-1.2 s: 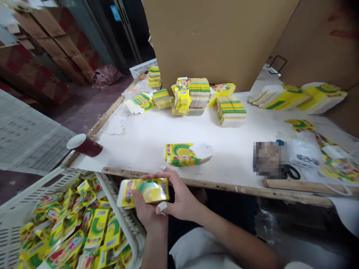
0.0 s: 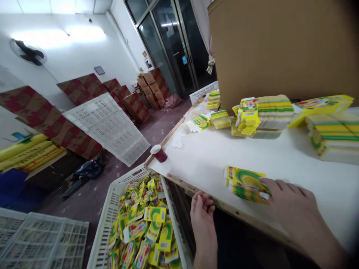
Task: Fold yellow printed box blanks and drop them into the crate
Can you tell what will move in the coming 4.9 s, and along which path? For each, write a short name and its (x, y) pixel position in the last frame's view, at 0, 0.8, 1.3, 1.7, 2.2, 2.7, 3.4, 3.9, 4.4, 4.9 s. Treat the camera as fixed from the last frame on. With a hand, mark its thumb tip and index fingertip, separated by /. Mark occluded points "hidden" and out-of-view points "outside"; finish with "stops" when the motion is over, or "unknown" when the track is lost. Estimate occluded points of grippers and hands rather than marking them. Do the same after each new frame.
yellow printed box blank: (248, 182) (211, 207) (225, 206) (237, 215) (243, 222) (236, 215) (232, 214) hidden hidden hidden
yellow printed box blank: hidden (256, 181) (256, 181) (256, 181) (256, 181) (256, 181) (256, 181) (247, 182) (241, 180) (210, 209)
left hand: (199, 195)/(200, 194) (199, 202)/(214, 201) (204, 202)/(200, 190) (244, 228)/(229, 198) (242, 236)/(239, 209) (231, 223)/(227, 202) (233, 224)/(225, 201) (178, 205)/(163, 191) (229, 219)/(215, 192) (200, 209)/(209, 192)
right hand: (272, 191)/(261, 183) (231, 245)/(223, 219) (254, 214)/(241, 212) (252, 218)/(256, 188) (242, 223)/(233, 191) (254, 228)/(234, 203) (240, 224)/(230, 189) (272, 193)/(258, 180) (261, 204)/(258, 184) (224, 243)/(225, 217)

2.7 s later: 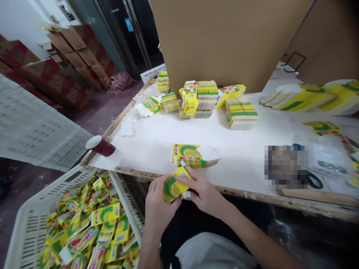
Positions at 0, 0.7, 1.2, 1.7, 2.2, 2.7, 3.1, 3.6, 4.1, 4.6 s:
yellow printed box blank: (192, 154) (192, 154) (188, 155) (181, 155) (151, 190) (151, 193) (157, 185) (169, 189) (188, 194) (182, 192)
left hand: (175, 192)/(171, 177) (176, 192)/(170, 176) (125, 197)/(106, 189) (171, 191)/(162, 172) (138, 194)/(151, 174) (130, 206)/(152, 177) (143, 193)/(156, 178) (152, 216)/(122, 180) (190, 202)/(183, 176) (184, 192)/(169, 171)
right hand: (190, 189)/(176, 176) (180, 191)/(173, 165) (203, 159)/(195, 151) (194, 170)/(192, 155) (165, 212)/(168, 190) (170, 210)/(171, 192) (175, 196)/(170, 187) (189, 183)/(179, 187) (181, 188)/(176, 170) (188, 192)/(171, 184)

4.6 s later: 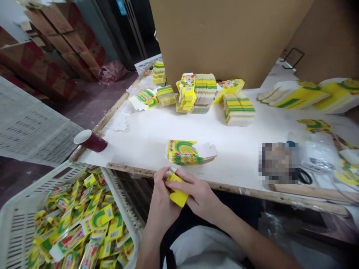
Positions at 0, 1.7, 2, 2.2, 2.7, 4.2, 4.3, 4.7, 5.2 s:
yellow printed box blank: (189, 150) (184, 151) (182, 150) (174, 155) (148, 189) (166, 196) (162, 205) (185, 197) (177, 190)
right hand: (183, 190)/(166, 182) (200, 155)/(192, 145) (201, 155)/(192, 147) (191, 166)/(189, 155) (171, 202)/(165, 191) (189, 185)/(177, 189) (185, 191)/(175, 197) (178, 190)/(175, 166) (186, 190)/(168, 178)

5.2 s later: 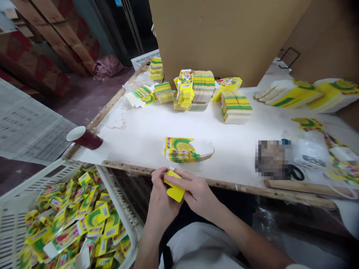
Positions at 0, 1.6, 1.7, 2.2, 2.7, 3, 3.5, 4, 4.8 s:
yellow printed box blank: (186, 147) (182, 148) (182, 148) (163, 171) (146, 184) (145, 188) (164, 180) (165, 188) (181, 191)
left hand: (178, 189)/(165, 169) (129, 188)/(116, 178) (145, 185)/(136, 173) (166, 173)/(164, 162) (128, 193)/(150, 171) (125, 192)/(149, 174) (152, 180)/(157, 171) (182, 214)/(159, 166) (184, 197)/(180, 182)
right hand: (183, 187)/(165, 176) (198, 154)/(188, 143) (197, 153)/(188, 145) (184, 169)/(181, 157) (172, 193)/(168, 181) (169, 199)/(168, 188) (174, 186)/(173, 177) (184, 185)/(172, 194) (176, 189)/(171, 164)

